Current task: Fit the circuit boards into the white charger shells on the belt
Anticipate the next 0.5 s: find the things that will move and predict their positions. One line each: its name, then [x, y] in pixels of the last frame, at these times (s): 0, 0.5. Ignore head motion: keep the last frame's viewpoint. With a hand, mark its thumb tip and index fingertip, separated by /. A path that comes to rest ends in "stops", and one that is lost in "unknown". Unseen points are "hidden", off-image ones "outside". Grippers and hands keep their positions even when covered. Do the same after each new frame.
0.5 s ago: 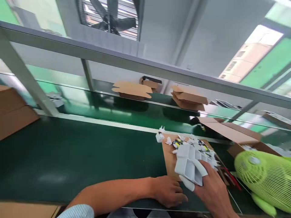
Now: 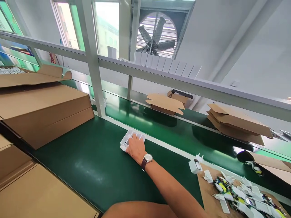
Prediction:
right hand: [123, 146]/[129, 142] [227, 217]/[237, 202]

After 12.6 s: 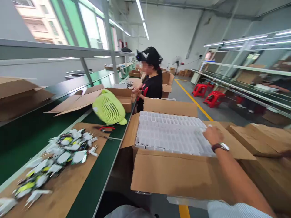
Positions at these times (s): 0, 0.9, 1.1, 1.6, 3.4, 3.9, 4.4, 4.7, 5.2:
small bunch of white charger shells: [203, 129] outside hidden hidden hidden hidden hidden hidden hidden
circuit board with white plug cap: hidden hidden hidden hidden hidden [30, 190] outside outside outside
right hand: [197, 130]/[201, 127] outside unknown

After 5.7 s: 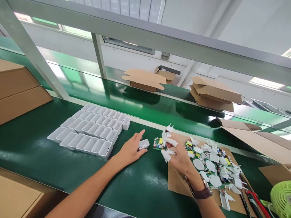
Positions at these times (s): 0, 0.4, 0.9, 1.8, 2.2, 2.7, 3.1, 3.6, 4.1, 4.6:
white charger shell: [144, 144] [146, 147] [148, 149] [147, 148] [147, 148] [148, 149] [148, 149] [146, 147] [145, 148] [143, 148]
circuit board with white plug cap: [160, 144] [157, 144] [156, 148] [155, 147] [155, 147] [155, 147] [155, 147] [149, 147] [147, 146] [145, 146]
left hand: [144, 151]/[145, 130] [144, 153]/[148, 141] [144, 151]/[152, 139] [144, 150]/[152, 139] [145, 151]/[152, 139] [146, 152]/[152, 140] [146, 153]/[153, 140] [147, 151]/[150, 138] [147, 148]/[146, 140] [144, 146]/[143, 145]
right hand: [165, 151]/[162, 140] [161, 152]/[164, 140] [161, 157]/[160, 142] [160, 154]/[159, 140] [160, 155]/[159, 141] [160, 156]/[159, 141] [158, 157]/[158, 142] [156, 155]/[152, 146] [153, 155]/[148, 147] [153, 156]/[147, 147]

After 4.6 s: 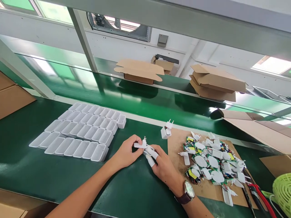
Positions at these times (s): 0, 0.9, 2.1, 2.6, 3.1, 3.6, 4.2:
white charger shell: [140, 148] [150, 135] [159, 131] stops
circuit board with white plug cap: [143, 147] [150, 134] [160, 129] stops
white charger shell: [122, 121] [122, 121] [141, 144] [135, 146] [137, 147] [141, 149] [140, 151]
circuit board with white plug cap: hidden hidden [207, 162] [176, 156] [151, 153] [153, 149] [150, 151]
left hand: [142, 146]/[140, 145] [151, 141]/[152, 127] [143, 151]/[139, 153] [137, 153]/[136, 149] [138, 155]/[142, 137] [140, 155]/[142, 133] [139, 155]/[145, 135]
right hand: [151, 156]/[144, 148] [174, 138]/[177, 127] [212, 165]/[205, 161] [174, 156]/[168, 147] [157, 158]/[151, 145] [159, 157]/[159, 145] [158, 159]/[154, 145]

